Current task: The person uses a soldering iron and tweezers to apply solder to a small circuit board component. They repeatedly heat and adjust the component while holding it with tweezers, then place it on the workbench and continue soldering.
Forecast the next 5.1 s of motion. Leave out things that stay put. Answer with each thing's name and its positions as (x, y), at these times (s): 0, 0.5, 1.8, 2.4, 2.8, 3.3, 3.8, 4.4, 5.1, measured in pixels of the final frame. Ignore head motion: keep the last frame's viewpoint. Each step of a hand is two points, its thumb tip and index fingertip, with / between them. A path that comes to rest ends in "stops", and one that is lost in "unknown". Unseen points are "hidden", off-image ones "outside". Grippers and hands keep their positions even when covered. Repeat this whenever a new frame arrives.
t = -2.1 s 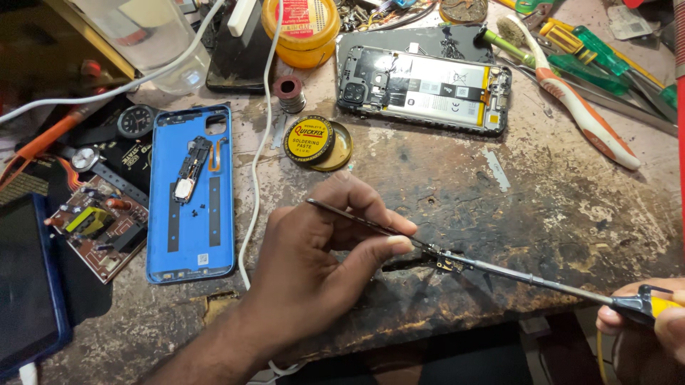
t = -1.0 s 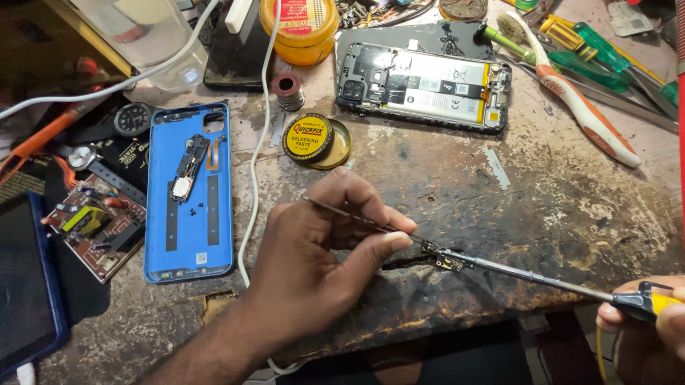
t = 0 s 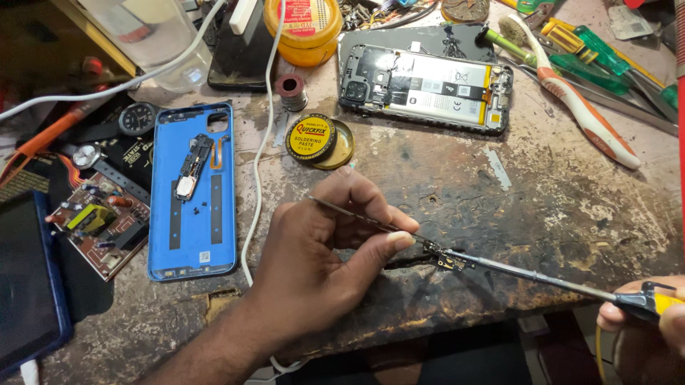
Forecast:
yellow-handled soldering iron: (623, 301) (624, 300) (640, 285) (529, 230) (533, 212) (474, 175) (540, 180) (490, 174) (520, 155)
metal tweezers: (368, 220) (368, 220) (366, 218) (315, 180) (307, 175) (255, 155) (335, 187) (323, 180) (333, 183)
small black circuit board: (448, 258) (448, 258) (448, 258) (448, 258) (437, 260) (430, 254) (436, 244) (428, 233) (430, 208)
left hand: (396, 239)/(379, 220) (397, 239)/(377, 220) (399, 237)/(378, 218) (359, 195)/(323, 168) (349, 184)/(315, 160) (295, 153)/(251, 135) (376, 205)/(348, 174) (364, 196)/(332, 167) (373, 199)/(344, 172)
right hand: (625, 313)/(613, 312) (619, 302)/(618, 307) (631, 344)/(602, 309) (499, 267)/(506, 241) (476, 277)/(521, 238) (458, 265)/(469, 216) (467, 272)/(522, 216) (442, 260)/(480, 206) (456, 230)/(507, 177)

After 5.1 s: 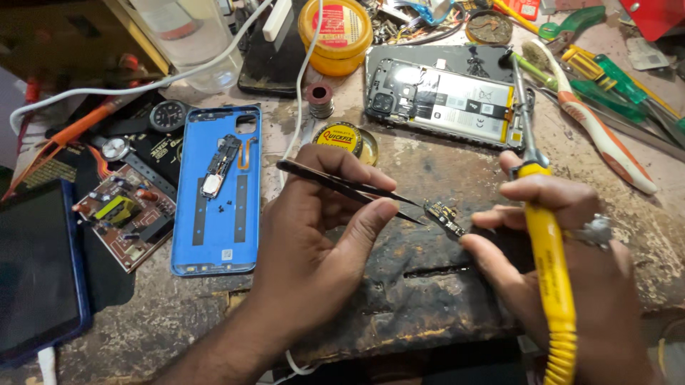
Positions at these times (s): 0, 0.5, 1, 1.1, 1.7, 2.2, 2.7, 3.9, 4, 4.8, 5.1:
yellow-handled soldering iron: (534, 174) (497, 177) (553, 211) (540, 205) (519, 188) (531, 201) (536, 216) (511, 213) stops
metal tweezers: (351, 189) (320, 177) (353, 193) (349, 189) (337, 182) stops
small black circuit board: (445, 220) (438, 223) (454, 250) (451, 248) (456, 243) (456, 258) (457, 257) (458, 254) (456, 252) (453, 260) (452, 264)
left hand: (389, 208)/(363, 180) (364, 189)/(333, 164) (391, 212)/(365, 185) (388, 208)/(360, 179) (379, 198)/(346, 167) (382, 198)/(350, 167) (379, 199)/(344, 167) (378, 201)/(345, 170) stops
right hand: (466, 244)/(520, 195) (450, 254)/(485, 201) (491, 269)/(539, 229) (471, 270)/(526, 223) (466, 260)/(508, 208) (472, 261)/(514, 225) (473, 277)/(521, 241) (461, 284)/(492, 242) (461, 280)/(491, 240) (471, 276)/(498, 236) (467, 279)/(495, 244)

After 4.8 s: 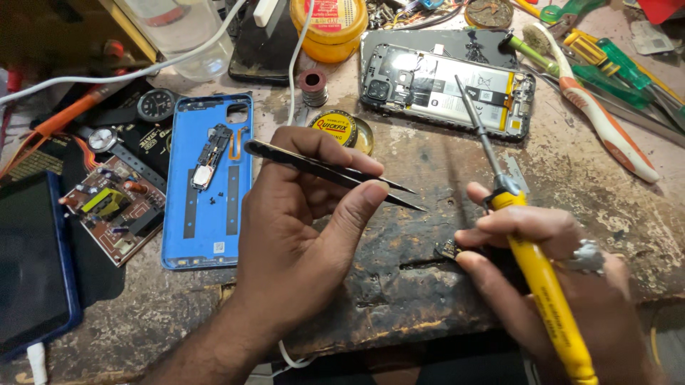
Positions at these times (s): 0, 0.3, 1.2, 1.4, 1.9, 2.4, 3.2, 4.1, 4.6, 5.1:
yellow-handled soldering iron: (507, 201) (509, 205) (641, 180) (628, 173) (620, 214) (620, 211) (616, 208) hidden hidden (657, 324)
metal tweezers: (334, 174) (335, 174) (234, 127) (282, 147) (293, 150) (289, 144) (289, 143) (384, 247) (395, 257) (397, 263)
small black circuit board: (451, 251) (450, 255) (462, 263) stops
left hand: (376, 191)/(342, 159) (377, 192)/(342, 162) (289, 132)/(247, 107) (328, 155)/(305, 136) (329, 155)/(310, 143) (325, 148)/(302, 138) (325, 148)/(302, 137) (425, 258)/(402, 245) (436, 265)/(416, 251) (438, 270)/(417, 255)
right hand: (469, 267)/(496, 227) (465, 270)/(493, 235) (664, 274)/(626, 257) (653, 276)/(629, 262) (655, 294)/(624, 268) (650, 295)/(620, 269) (640, 295)/(611, 269) unknown

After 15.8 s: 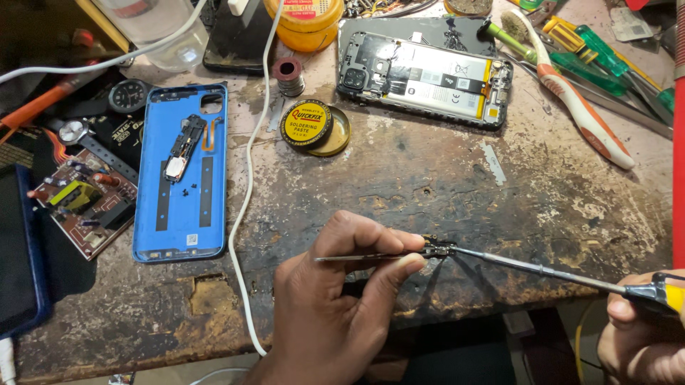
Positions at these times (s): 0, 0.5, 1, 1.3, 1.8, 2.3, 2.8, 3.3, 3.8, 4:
yellow-handled soldering iron: hidden hidden (631, 290) (632, 291) (629, 332) (642, 340) (650, 292) (663, 220) outside hidden
metal tweezers: (372, 257) (373, 256) (374, 256) (374, 256) (374, 256) (375, 254) (372, 252) (349, 248) (554, 249) (575, 208)

